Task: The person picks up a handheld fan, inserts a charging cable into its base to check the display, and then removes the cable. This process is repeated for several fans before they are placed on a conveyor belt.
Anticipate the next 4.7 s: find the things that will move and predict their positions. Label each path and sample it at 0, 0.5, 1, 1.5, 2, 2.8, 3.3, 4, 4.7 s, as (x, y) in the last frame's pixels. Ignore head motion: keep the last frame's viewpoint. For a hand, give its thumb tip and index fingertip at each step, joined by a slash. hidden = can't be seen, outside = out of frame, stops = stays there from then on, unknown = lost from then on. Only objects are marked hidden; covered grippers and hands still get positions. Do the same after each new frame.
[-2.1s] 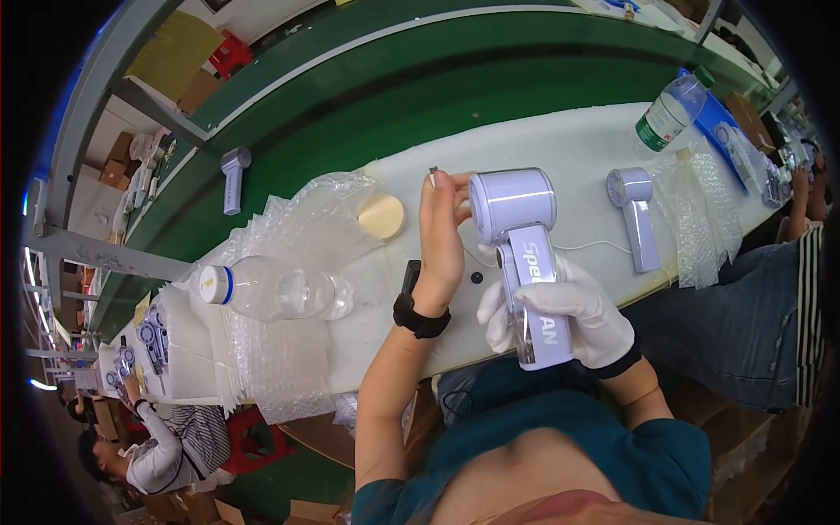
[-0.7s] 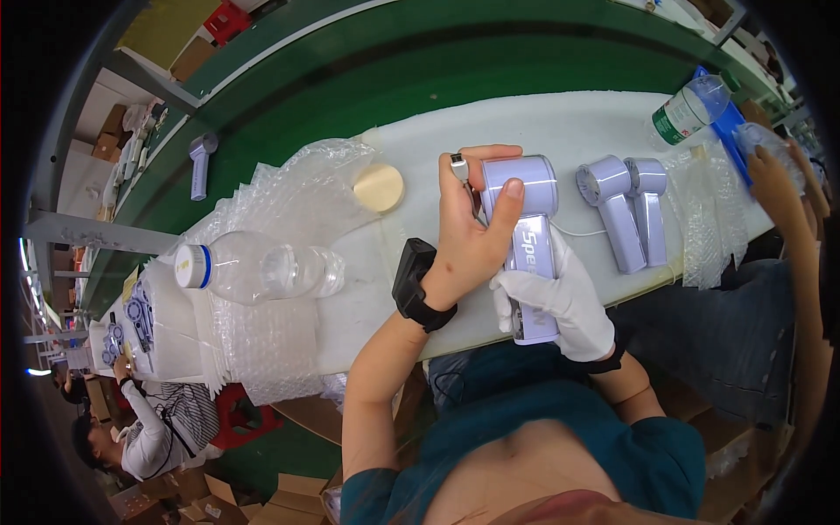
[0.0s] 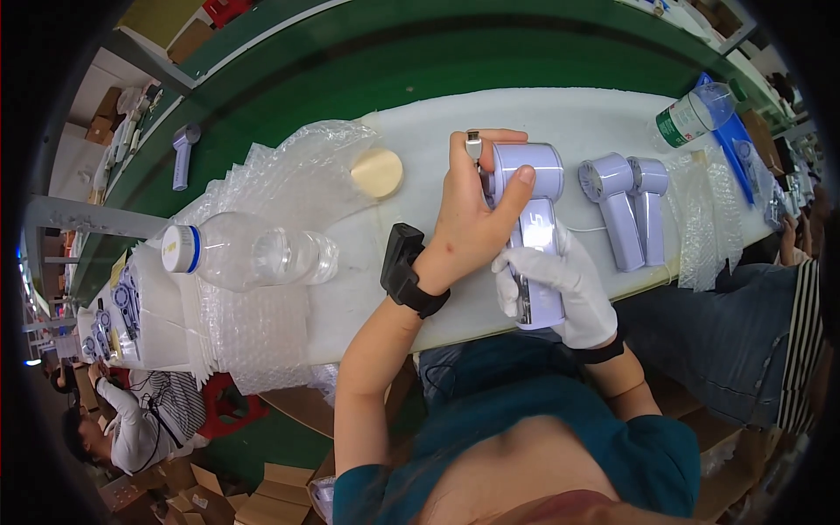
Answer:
lavender handheld fan: (533, 226) (514, 230) (526, 227) (529, 226) (534, 232) (550, 228) (564, 230) (579, 268) (574, 262)
white charging cable: (584, 230) (562, 225) (576, 229) (577, 227) (589, 229) (491, 226) stops
left hand: (527, 171)/(510, 149) (484, 139)/(491, 152) (455, 129)/(508, 146) (445, 134)/(496, 160) (501, 153)/(490, 164) (483, 153)/(486, 143) (691, 524)/(704, 503) outside outside/(556, 517)
right hand: (519, 255)/(509, 230) (488, 264)/(491, 233) (519, 246)/(502, 225) (519, 249)/(503, 220) (570, 201)/(496, 224) (580, 194)/(526, 234) (605, 226)/(539, 259) (618, 236)/(548, 263) (611, 227)/(539, 251)

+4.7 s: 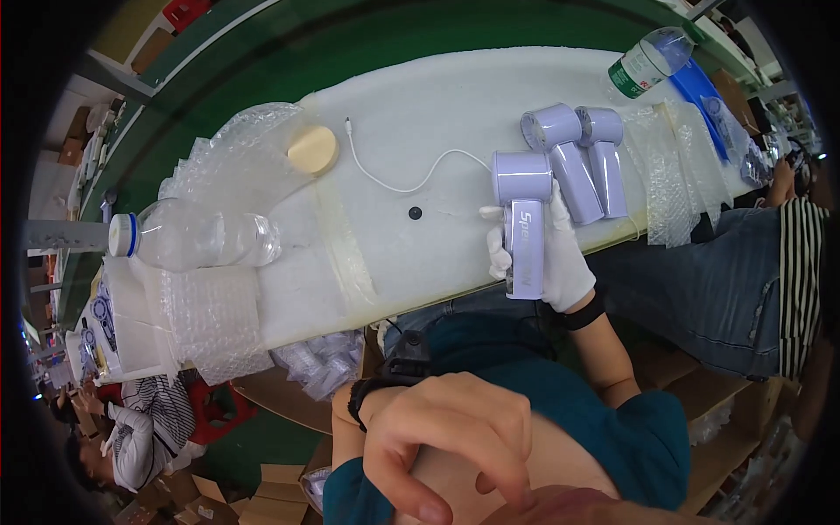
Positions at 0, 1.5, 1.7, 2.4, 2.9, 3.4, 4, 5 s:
lavender handheld fan: (524, 218) (515, 211) (514, 211) (422, 270) (420, 262) (441, 165) outside (343, 19)
lavender handheld fan: (566, 157) (566, 157) (566, 157) hidden hidden hidden hidden (521, 152)
left hand: (437, 521)/(501, 505) (388, 268)/(404, 276) (435, 277)/(427, 252) (433, 282)/(440, 251) (403, 267)/(441, 250) (363, 235)/(412, 206) (391, 261)/(423, 237) (400, 260)/(420, 233)
right hand: (561, 178)/(485, 210) (555, 182)/(484, 202) (550, 183)/(484, 216) (439, 296)/(450, 210) (428, 329)/(434, 220) (434, 232)/(458, 141) (414, 16)/(415, 11) (517, 189)/(547, 167)

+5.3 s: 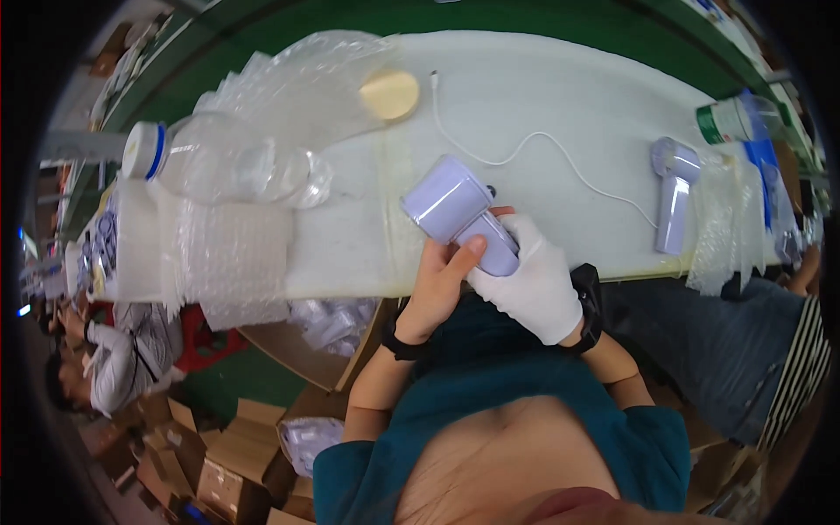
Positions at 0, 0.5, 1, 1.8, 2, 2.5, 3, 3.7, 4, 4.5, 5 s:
lavender handheld fan: (467, 218) (466, 223) (487, 234) (486, 235) (507, 249) (544, 249) (588, 239) (622, 226) (649, 220) (649, 216) (637, 225)
white charging cable: (521, 144) (521, 144) (521, 144) (521, 144) (521, 144) (521, 144) (512, 157) (595, 212) (536, 218) (532, 223) (517, 221)
left hand: (476, 234)/(475, 195) (467, 217)/(484, 196) (481, 235)/(503, 207) (471, 236)/(505, 206) (469, 291)/(482, 234) (437, 120)/(420, 86) (419, 107)/(421, 74) (541, 219)/(542, 229) (604, 309)/(585, 331) (577, 280)/(571, 321) (542, 260)/(536, 298)
right hand: (474, 259)/(498, 227) (493, 259)/(494, 230) (520, 227)/(474, 292) (480, 274)/(479, 258) (509, 266)/(479, 262) (605, 231)/(511, 251) (641, 228)/(551, 236) (660, 216)/(591, 211) (690, 220)/(630, 204) (688, 220)/(639, 208) (597, 230)/(615, 194)

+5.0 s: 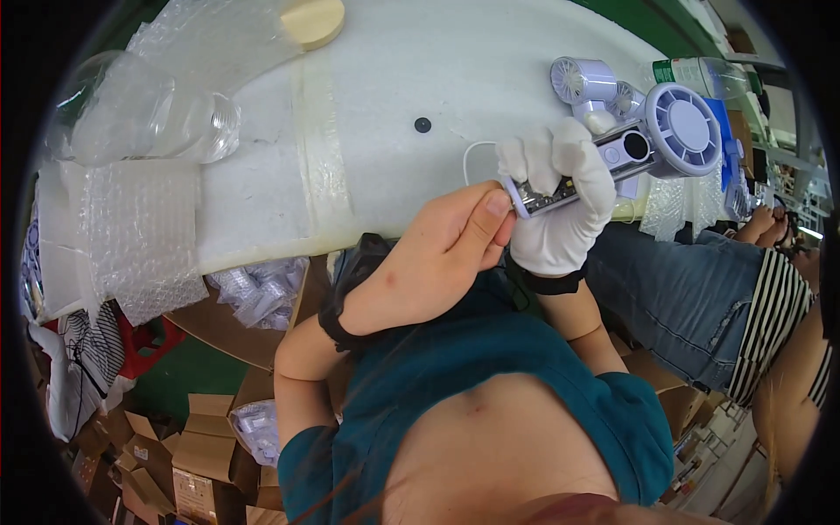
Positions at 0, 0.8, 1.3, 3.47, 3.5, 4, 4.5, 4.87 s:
lavender handheld fan: (622, 152) outside hidden hidden hidden hidden hidden hidden
lavender handheld fan: (585, 89) (585, 89) (585, 89) (565, 138) (569, 140) (599, 150) (597, 148) (584, 134)
white charging cable: (469, 150) (465, 207) (465, 238) (466, 169) (467, 169) (478, 203) (462, 206) (451, 209)
left hand: (504, 191)/(494, 239) (426, 168)/(452, 201) (446, 203)/(459, 215) (502, 221)/(483, 251) (499, 217)/(481, 249) (485, 196)/(474, 220) (485, 195)/(476, 216) (473, 204)/(473, 219)
right hand: (573, 156)/(594, 118) outside outside (536, 132)/(529, 132) (534, 134)/(530, 131) (520, 146)/(537, 122) (516, 144)/(533, 119) (504, 134)/(518, 114)

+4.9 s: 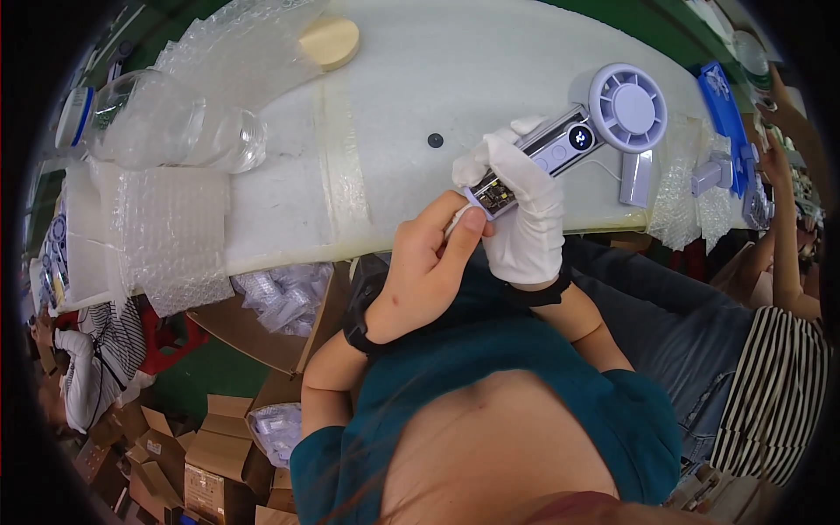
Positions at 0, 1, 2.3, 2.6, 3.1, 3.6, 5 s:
lavender handheld fan: (637, 175) (637, 175) (637, 175) (639, 146) (557, 153) (483, 219) (502, 158)
lavender handheld fan: (572, 142) (574, 67) outside stops
white charging cable: (457, 220) (474, 225) (470, 204) (473, 208) (471, 219) (541, 208) (448, 278)
left hand: (473, 214)/(476, 229) (415, 198)/(434, 219) (404, 208)/(417, 232) (407, 209)/(419, 229) (457, 219)/(441, 200) (460, 223)/(396, 184) (398, 226)/(414, 252)
right hand: (496, 148)/(511, 127) (571, 95)/(551, 51) (634, 31)/(628, 13) (624, 156)/(650, 150) (528, 188)/(560, 165) (476, 249)/(459, 224) (480, 229)/(468, 158)

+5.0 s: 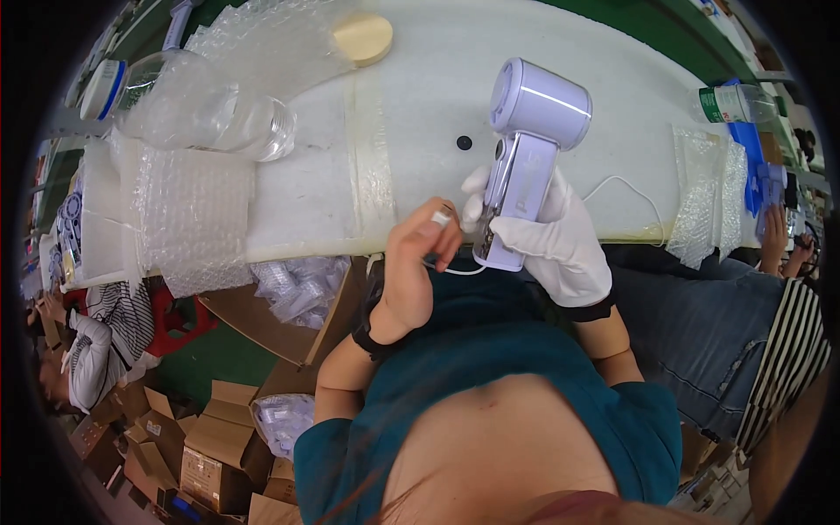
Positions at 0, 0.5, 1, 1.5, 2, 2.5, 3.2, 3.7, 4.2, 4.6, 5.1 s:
lavender handheld fan: (528, 157) (551, 144) (565, 161) (563, 169) (679, 92) outside hidden hidden hidden hidden hidden
lavender handheld fan: hidden hidden hidden hidden hidden (714, 124) (714, 124) (714, 124) (529, 127) (463, 191) (454, 208)
white charging cable: (470, 272) (491, 266) (494, 256) (496, 277) (502, 231) (498, 210) (500, 205) (498, 207) (495, 212) (458, 248) (516, 187)
left hand: (424, 218)/(438, 245) (468, 241)/(464, 269) (488, 249)/(477, 282) (474, 242)/(479, 277) (422, 219)/(458, 238) (434, 199)/(441, 203) (424, 203)/(437, 204) (429, 202)/(439, 199) (449, 203)/(421, 172) (448, 191)/(391, 165) (424, 189)/(399, 169)
right hand: (506, 224)/(495, 156) (549, 219)/(520, 119) (553, 243)/(531, 142) (522, 258)/(509, 164) (656, 125)/(659, 69) outside outside (618, 111)/(660, 93) (521, 174)/(557, 152) (477, 230)/(484, 215) (495, 194)/(453, 266)

